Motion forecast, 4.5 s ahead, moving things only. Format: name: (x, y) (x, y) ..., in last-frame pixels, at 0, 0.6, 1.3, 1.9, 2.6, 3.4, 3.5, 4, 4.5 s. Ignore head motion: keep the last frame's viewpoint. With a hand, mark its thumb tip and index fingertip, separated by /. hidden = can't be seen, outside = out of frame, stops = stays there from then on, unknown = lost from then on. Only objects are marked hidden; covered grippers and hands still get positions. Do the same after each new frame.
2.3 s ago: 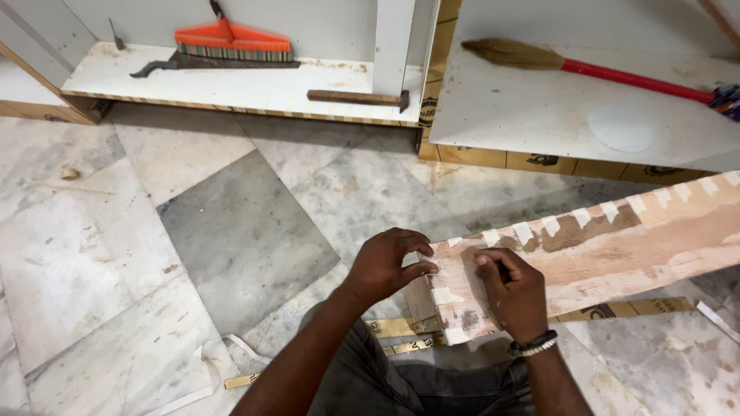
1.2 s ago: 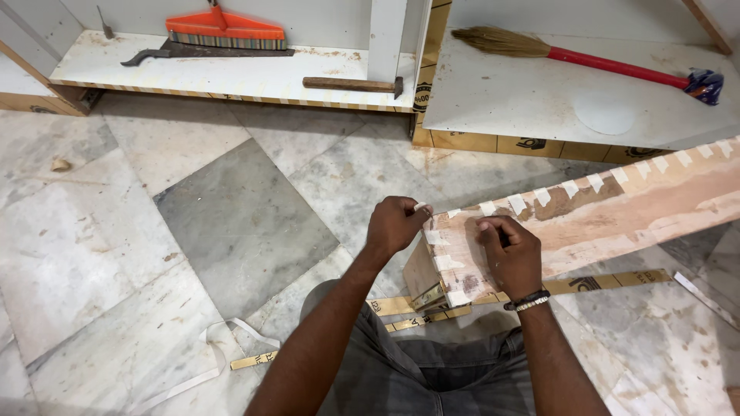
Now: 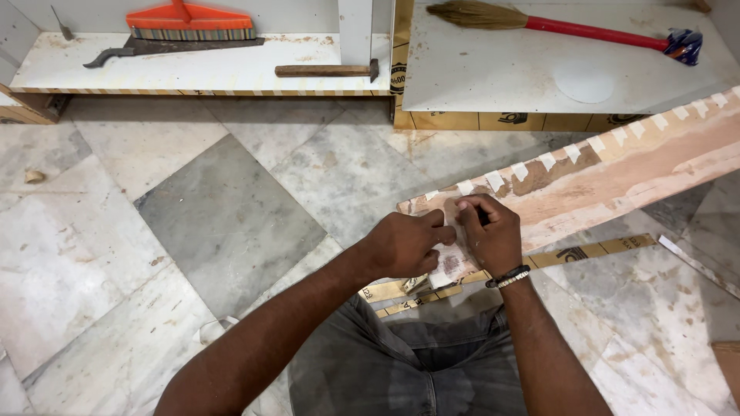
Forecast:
long wooden panel with taped edge: (578, 192) (584, 192) (566, 189) (562, 194) (576, 188) (586, 191) (582, 190) (564, 192) (560, 193)
bunch of white masking tape scraps: hidden hidden (414, 249) (411, 259) (395, 303) (430, 295) (405, 293) (396, 293) (412, 292)
left hand: (432, 255)/(447, 241) (442, 252)/(435, 243) (429, 249)/(415, 273) (413, 248)/(425, 270) (388, 290)/(394, 290) (450, 283)/(439, 283) (427, 278)/(418, 285) (414, 277)/(412, 291) (434, 290)/(422, 306)

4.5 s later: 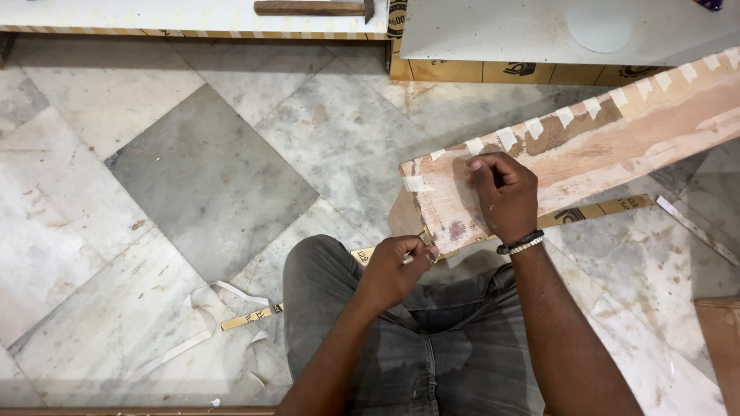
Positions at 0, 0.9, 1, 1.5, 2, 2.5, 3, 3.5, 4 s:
long wooden panel with taped edge: (578, 153) (582, 154) (585, 152) (593, 150) (607, 149) (590, 149) (591, 146) (611, 154) (609, 152)
bunch of white masking tape scraps: (412, 255) (380, 240) (381, 225) (406, 183) (427, 146) (379, 170) (342, 188) hidden hidden
left hand: (435, 254)/(421, 270) (374, 251)/(374, 234) (365, 216)/(368, 216) (434, 161)/(430, 147) (422, 141)/(420, 141) (438, 148)/(424, 161) (341, 175)/(344, 177) (418, 180)/(427, 178) (421, 204)/(430, 188)

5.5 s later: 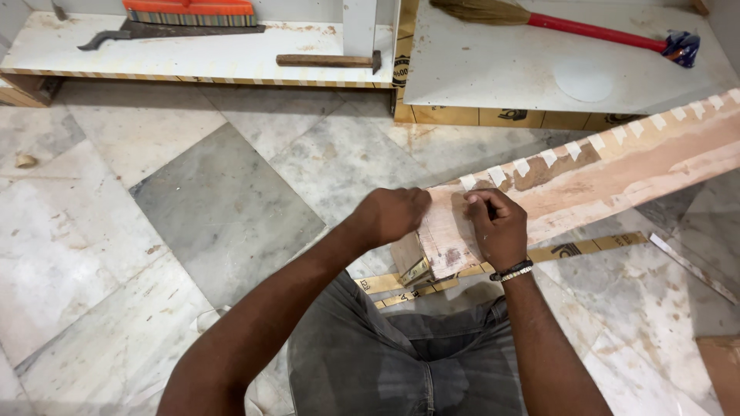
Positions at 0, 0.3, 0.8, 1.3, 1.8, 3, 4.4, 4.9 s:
long wooden panel with taped edge: (578, 187) (573, 186) (579, 186) (564, 187) (559, 187) (600, 187) (605, 188) (606, 186)
bunch of white masking tape scraps: hidden hidden hidden hidden (404, 219) (526, 194) (544, 183) (544, 183)
left hand: (423, 213)/(419, 204) (426, 223)/(427, 217) (404, 211)/(399, 210) (429, 222)/(397, 231) (396, 220)/(410, 236) (534, 181)/(533, 150) (457, 182)/(455, 183) (461, 182)/(459, 183)
right hand: (472, 195)/(467, 196) (472, 197)/(466, 199) (473, 197)/(469, 197) (470, 195)/(466, 196) (471, 195)/(467, 196) (534, 197)/(505, 181) (528, 166)/(524, 168) (527, 167)/(523, 171)

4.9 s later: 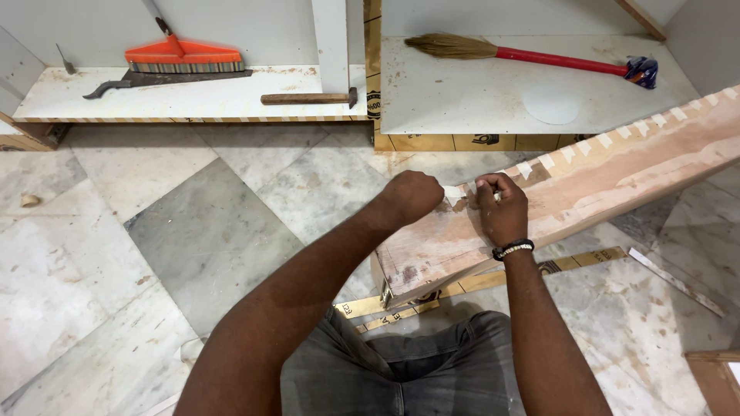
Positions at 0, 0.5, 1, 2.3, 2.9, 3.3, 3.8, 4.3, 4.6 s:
long wooden panel with taped edge: (555, 196) (557, 197) (552, 194) (544, 195) (551, 193) (530, 194) (535, 193) (535, 192) (529, 195)
left hand: (423, 200)/(422, 201) (420, 202)/(419, 199) (418, 205)/(422, 199) (429, 210)/(412, 212) (449, 186)/(442, 205) (447, 187)/(448, 212) (447, 189)/(442, 214) (416, 216)/(429, 222) (420, 214)/(424, 223)

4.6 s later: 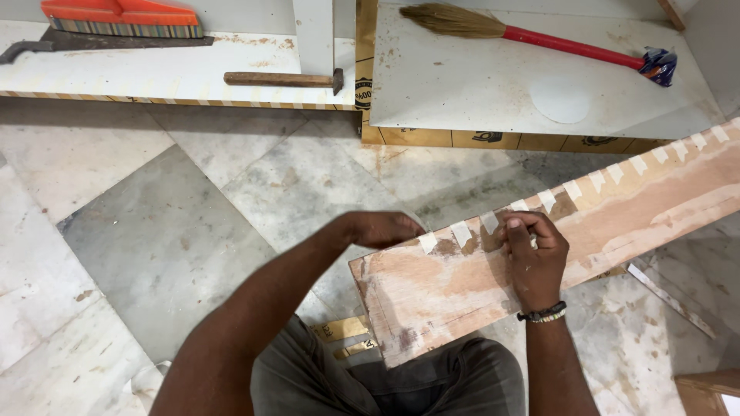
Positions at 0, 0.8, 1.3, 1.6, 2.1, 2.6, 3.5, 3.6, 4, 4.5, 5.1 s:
long wooden panel with taped edge: (555, 237) (586, 245) (598, 247) (600, 257) (605, 246) (618, 248) (609, 243) (607, 243) (603, 239) (597, 248) (610, 241)
bunch of white masking tape scraps: (533, 240) (524, 237) (519, 234) (510, 245) (530, 226) (532, 230) (533, 229) (532, 230) (533, 229) (522, 232) (495, 221)
left hand: (421, 240)/(424, 248) (437, 244)/(436, 242) (454, 332)/(458, 326) (465, 242)/(477, 230) (466, 261)/(468, 239) (466, 250)/(464, 244) (466, 223)/(449, 219) (460, 214)/(444, 217) (448, 218)/(422, 223) (445, 199)/(443, 192) (496, 207)/(476, 202)
right hand: (512, 219)/(505, 220) (504, 217)/(498, 221) (499, 219)/(495, 220) (487, 243)/(492, 214) (522, 216)/(511, 211) (519, 217)/(508, 213) (518, 217)/(508, 214) (517, 217)/(507, 214) (516, 219)/(508, 212) (508, 225)/(509, 211) (483, 228)/(488, 210)

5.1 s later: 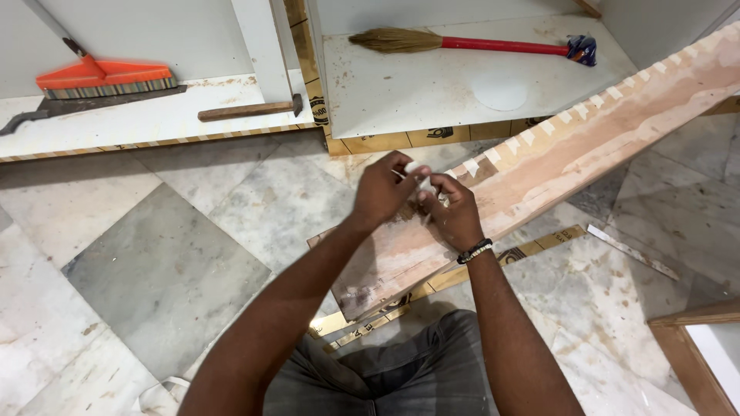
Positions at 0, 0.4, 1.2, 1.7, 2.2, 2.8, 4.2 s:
long wooden panel with taped edge: (518, 185) (520, 183) (517, 182) (517, 179) (517, 180) (520, 179) (482, 204)
bunch of white masking tape scraps: (428, 186) (467, 173) (461, 173) (459, 172) (461, 171) (461, 173) (469, 190)
left hand: (424, 173)/(411, 174) (427, 211)/(423, 190) (421, 192)/(414, 190) (433, 189)/(421, 181) (419, 173)/(410, 183) (405, 189)/(394, 196) (405, 218)/(389, 205)
right hand: (420, 193)/(422, 178) (465, 174)/(460, 168) (459, 176)/(451, 171) (457, 177)/(449, 173) (457, 176)/(449, 173) (459, 176)/(451, 173) (459, 189)/(463, 192)

